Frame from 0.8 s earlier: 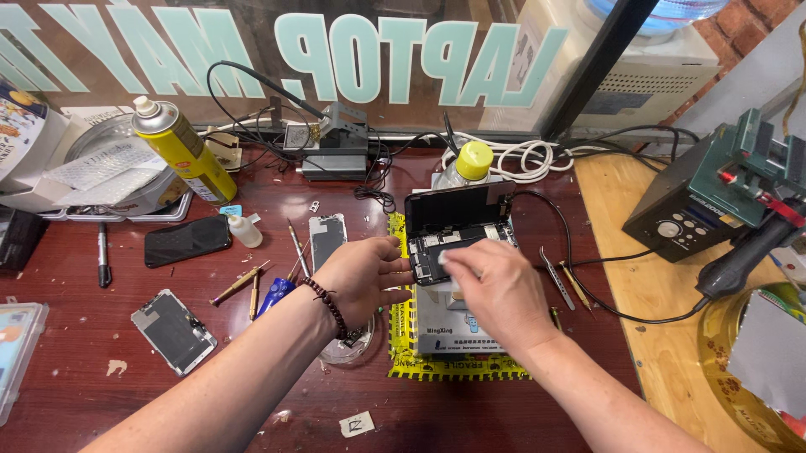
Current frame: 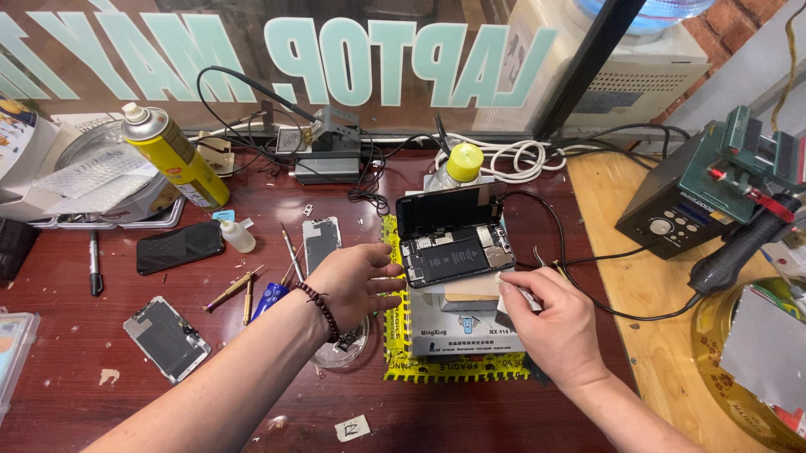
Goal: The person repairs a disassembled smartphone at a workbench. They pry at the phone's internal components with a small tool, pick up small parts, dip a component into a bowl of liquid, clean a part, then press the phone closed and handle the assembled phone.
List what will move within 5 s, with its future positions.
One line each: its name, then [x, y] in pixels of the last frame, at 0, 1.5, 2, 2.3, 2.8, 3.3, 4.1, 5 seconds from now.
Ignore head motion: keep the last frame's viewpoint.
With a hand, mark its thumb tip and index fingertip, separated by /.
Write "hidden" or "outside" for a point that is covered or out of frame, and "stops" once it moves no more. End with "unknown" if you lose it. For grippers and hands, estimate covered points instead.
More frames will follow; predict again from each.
black smartphone: [456, 244] [449, 246] [450, 245] [446, 240] [446, 240] [443, 241] [457, 247] [463, 275]
clear bottle with yellow cap: [458, 175] [458, 175] [458, 175] [458, 175] [458, 175] [458, 175] [458, 175] [455, 191]
small white wipe: [500, 278] [490, 259] [491, 259] [554, 255] [567, 230] [518, 280] stops
left hand: [386, 249]/[395, 255] [402, 259]/[403, 240] [400, 257]/[398, 238] [394, 253]/[399, 242] [372, 175]/[381, 183] [410, 208]/[400, 215] [433, 291]/[436, 230] [464, 210]/[439, 151]
right hand: [505, 288]/[503, 278] [496, 266]/[494, 262] [496, 266]/[493, 262] [556, 246]/[561, 244] [566, 224]/[570, 225] [537, 252]/[539, 245] [500, 250]/[499, 239] [497, 246]/[486, 236]

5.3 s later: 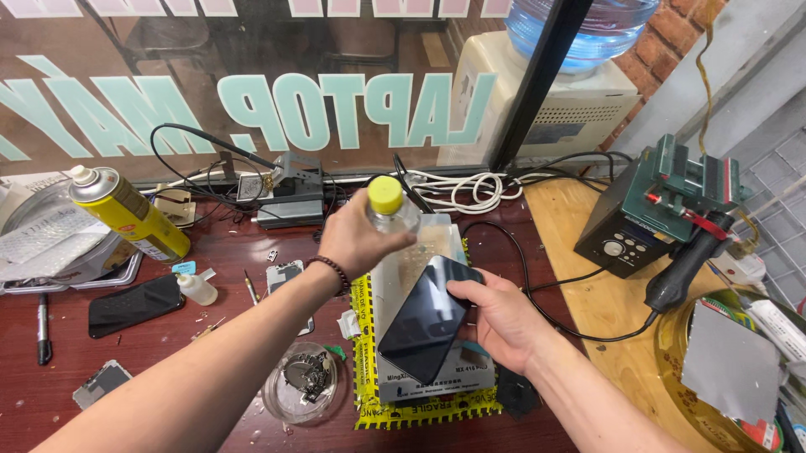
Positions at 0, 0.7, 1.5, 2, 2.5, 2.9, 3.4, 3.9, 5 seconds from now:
black smartphone: [429, 318] [404, 278] [408, 274] [399, 286] [374, 265] [376, 267] [382, 267] [385, 279] [394, 265]
clear bottle with yellow cap: [390, 216] [223, 239] [211, 239] stops
left hand: [412, 241]/[383, 199] [254, 244]/[206, 247] [272, 249]/[243, 240] [336, 192]/[409, 225] [304, 198]/[372, 211] [311, 191]/[371, 213] [333, 190]/[373, 217] [344, 183]/[380, 223] [365, 241]/[370, 236]
right hand: [453, 282]/[438, 272] [425, 241]/[413, 233] [431, 236]/[418, 233] [397, 239]/[386, 231] [366, 314]/[385, 241] [380, 321]/[394, 263] [384, 317]/[384, 256] [392, 329]/[388, 264] [416, 267]/[417, 251]

